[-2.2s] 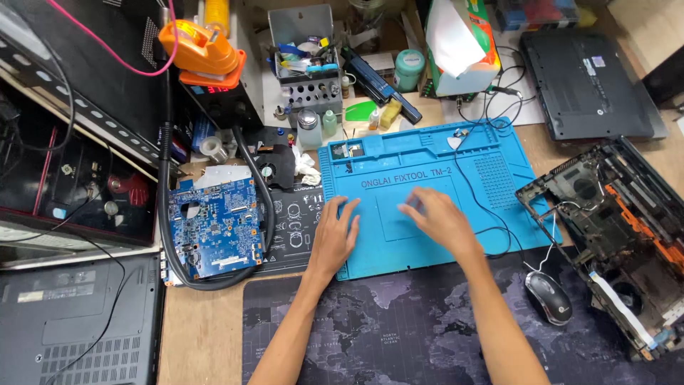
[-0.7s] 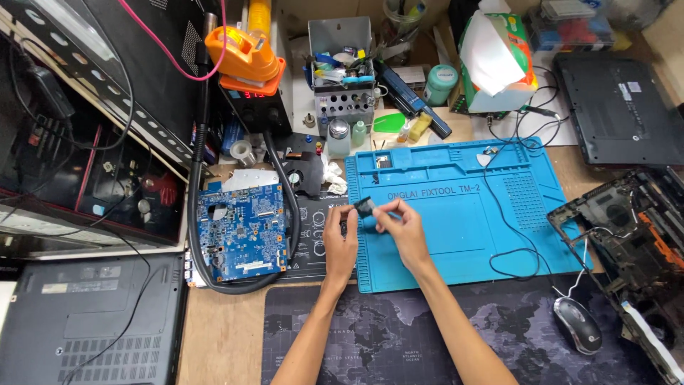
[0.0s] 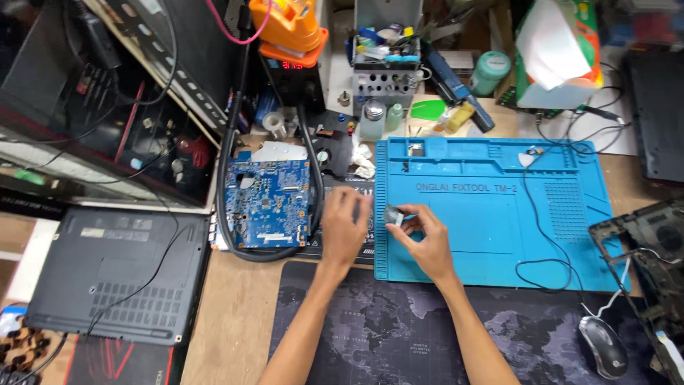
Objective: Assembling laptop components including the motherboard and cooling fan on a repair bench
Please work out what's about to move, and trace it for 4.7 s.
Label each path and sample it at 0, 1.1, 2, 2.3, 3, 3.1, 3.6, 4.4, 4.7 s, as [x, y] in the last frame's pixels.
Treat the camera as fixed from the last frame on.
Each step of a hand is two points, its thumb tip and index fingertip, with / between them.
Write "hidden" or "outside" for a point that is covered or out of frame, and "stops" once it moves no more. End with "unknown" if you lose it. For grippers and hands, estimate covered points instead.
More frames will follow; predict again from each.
blue laptop motherboard: [267, 203] [280, 201] [407, 226] [413, 229] [411, 234] stops
small square CPU chip: [394, 216] [402, 207] [478, 196] [489, 206] [457, 209] [451, 210] [405, 234] stops
left hand: [369, 196]/[364, 205] [339, 181]/[289, 155] [381, 196]/[393, 191] [364, 190]/[359, 179] [371, 205]/[366, 199] [372, 207]/[366, 199] [383, 230]/[385, 219] [388, 238]/[395, 230] [388, 240]/[396, 231]
right hand: [390, 227]/[399, 207] [395, 218]/[408, 204] [479, 211]/[474, 202] [486, 218]/[487, 208] [449, 217]/[463, 206] [444, 217]/[460, 204] [401, 245]/[407, 225] stops

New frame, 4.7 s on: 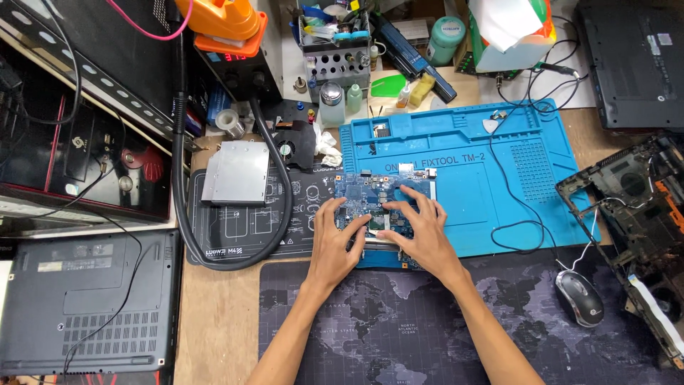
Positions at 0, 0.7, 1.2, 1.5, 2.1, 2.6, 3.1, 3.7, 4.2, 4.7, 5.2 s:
slim precision screwdriver: hidden hidden [353, 68] [396, 86] [397, 202] [386, 208] [381, 220] [377, 232] [373, 230] [374, 229] [370, 233]
left hand: [362, 229]/[368, 219] [339, 212]/[342, 196] [341, 213]/[348, 203] [340, 213]/[346, 204] [344, 215]/[348, 206] [352, 218]/[358, 208] [385, 228]/[393, 229] [388, 227]/[393, 223] [383, 228]/[389, 227] [386, 227]/[388, 239] [384, 226]/[394, 232]
right hand: [376, 234]/[382, 207] [353, 173]/[349, 156] [354, 97]/[348, 72] [380, 94]/[390, 68] [396, 206]/[394, 197] [385, 214]/[386, 209] [380, 226]/[388, 225] [388, 224]/[382, 226] [378, 226]/[383, 230] [380, 229]/[386, 234] [387, 226]/[391, 232]

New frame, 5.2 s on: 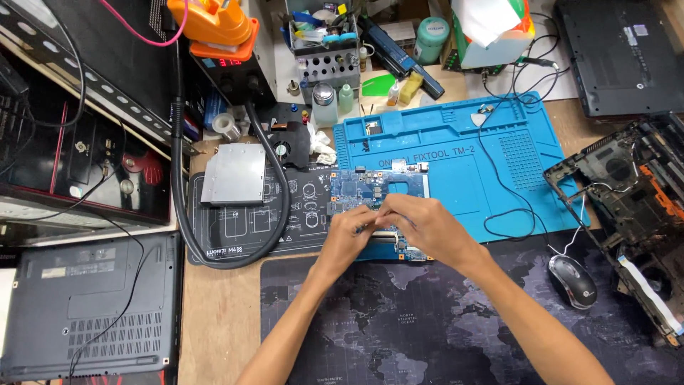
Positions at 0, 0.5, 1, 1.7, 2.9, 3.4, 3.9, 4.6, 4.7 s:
slim precision screwdriver: [366, 226] [376, 221] [372, 212] [375, 216] [370, 216] [371, 215] [374, 218] stops
left hand: [380, 220]/[389, 225] [377, 222]/[384, 225] [372, 226]/[373, 226] [368, 228]/[372, 235] [374, 227]/[371, 234] [376, 224]/[370, 229] [371, 225]/[371, 236] [365, 223]/[371, 232] [365, 222]/[373, 232]
right hand: [382, 218]/[385, 223] [383, 214]/[388, 220] [381, 223]/[369, 218] [377, 220]/[373, 223] [382, 220]/[362, 209] [385, 219]/[368, 215] [385, 222]/[374, 225] stops

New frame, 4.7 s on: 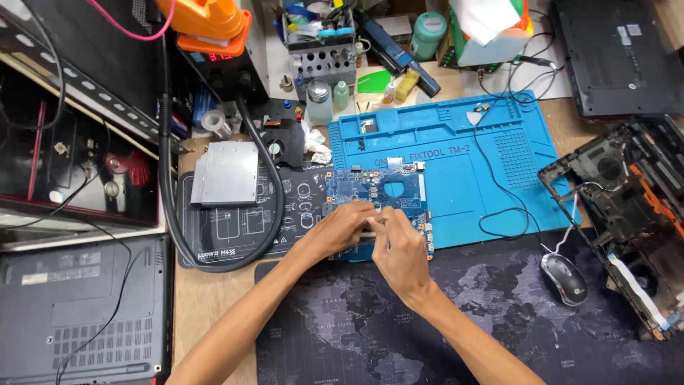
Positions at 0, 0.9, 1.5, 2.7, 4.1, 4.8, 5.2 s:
slim precision screwdriver: [376, 217] [374, 209] [371, 216] [379, 145] hidden hidden hidden
left hand: [363, 220]/[371, 230] [370, 220]/[368, 224] [365, 220]/[367, 228] [319, 179]/[328, 187] [328, 183]/[329, 187] [317, 188]/[325, 178] [310, 187]/[314, 174]
right hand: [374, 219]/[376, 226] [374, 211]/[375, 220] [371, 218]/[371, 226] [399, 134]/[399, 132] [418, 167]/[410, 159] [430, 186]/[420, 172] [424, 187]/[415, 179]

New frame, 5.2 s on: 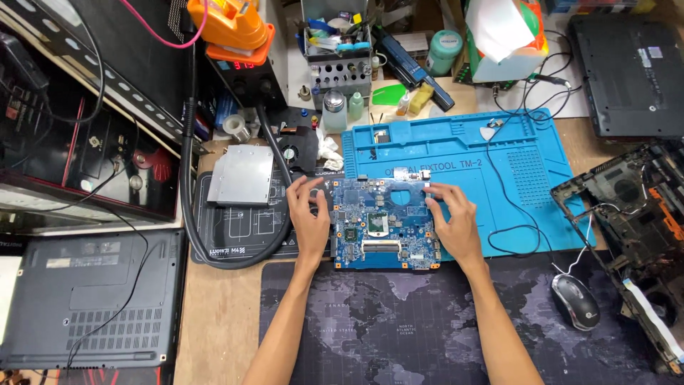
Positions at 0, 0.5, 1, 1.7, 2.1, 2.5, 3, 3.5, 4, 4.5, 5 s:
black cooling fan with copper heat pipe: [297, 149] [297, 149] [297, 149] [297, 149] [297, 149] [297, 152] [323, 166] [372, 193] [457, 191] [455, 191] [441, 197]
crumpled white tissue: [329, 153] [329, 153] [329, 153] [329, 153] hidden hidden hidden [356, 171] [360, 168] [361, 167] [315, 137]
left hand: [319, 192]/[324, 179] [321, 193]/[326, 184] [317, 194]/[322, 185] [303, 197]/[315, 188] [299, 194]/[313, 188] [297, 194]/[311, 189] [293, 194]/[300, 187] [292, 195]/[295, 185] [303, 193]/[306, 184] [361, 196]/[362, 190] [326, 170]/[326, 154]
right hand: [431, 198]/[422, 189] [428, 199]/[421, 189] [428, 198]/[423, 186] [325, 176]/[322, 159] [301, 172]/[286, 137] [297, 169]/[283, 141] [328, 183]/[314, 150] [379, 215]/[371, 189] [464, 205]/[453, 185] [472, 197]/[465, 180] [459, 201]/[459, 185]

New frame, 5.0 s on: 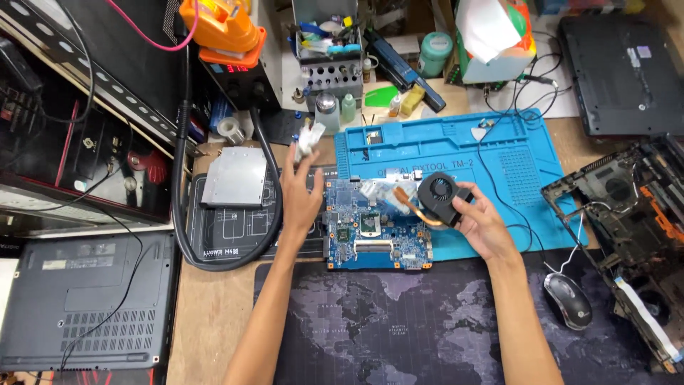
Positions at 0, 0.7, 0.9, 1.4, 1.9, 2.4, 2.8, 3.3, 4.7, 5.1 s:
black cooling fan with copper heat pipe: [436, 197] [414, 203] [403, 199] [398, 200] [397, 200] [398, 200] [398, 200] [398, 202] [356, 207] [356, 207]
dark blue precision screwdriver: hidden hidden hidden hidden hidden hidden hidden hidden [348, 98] [452, 133]
left hand: [321, 171]/[320, 156] [353, 237]/[352, 210] [353, 237]/[353, 219] [355, 237]/[351, 228] [354, 236]/[356, 229] [354, 237]/[356, 230] [354, 237]/[356, 227] [333, 207]/[339, 194] [329, 192]/[335, 183] [330, 193]/[336, 185]
right hand: [453, 200]/[453, 185] [429, 203]/[435, 181] [418, 194]/[421, 173] [412, 189]/[415, 176] [414, 187]/[415, 180] [413, 189]/[414, 180] [414, 187]/[414, 179] [413, 188]/[414, 180] [342, 113]/[329, 83] [448, 130]/[488, 99]

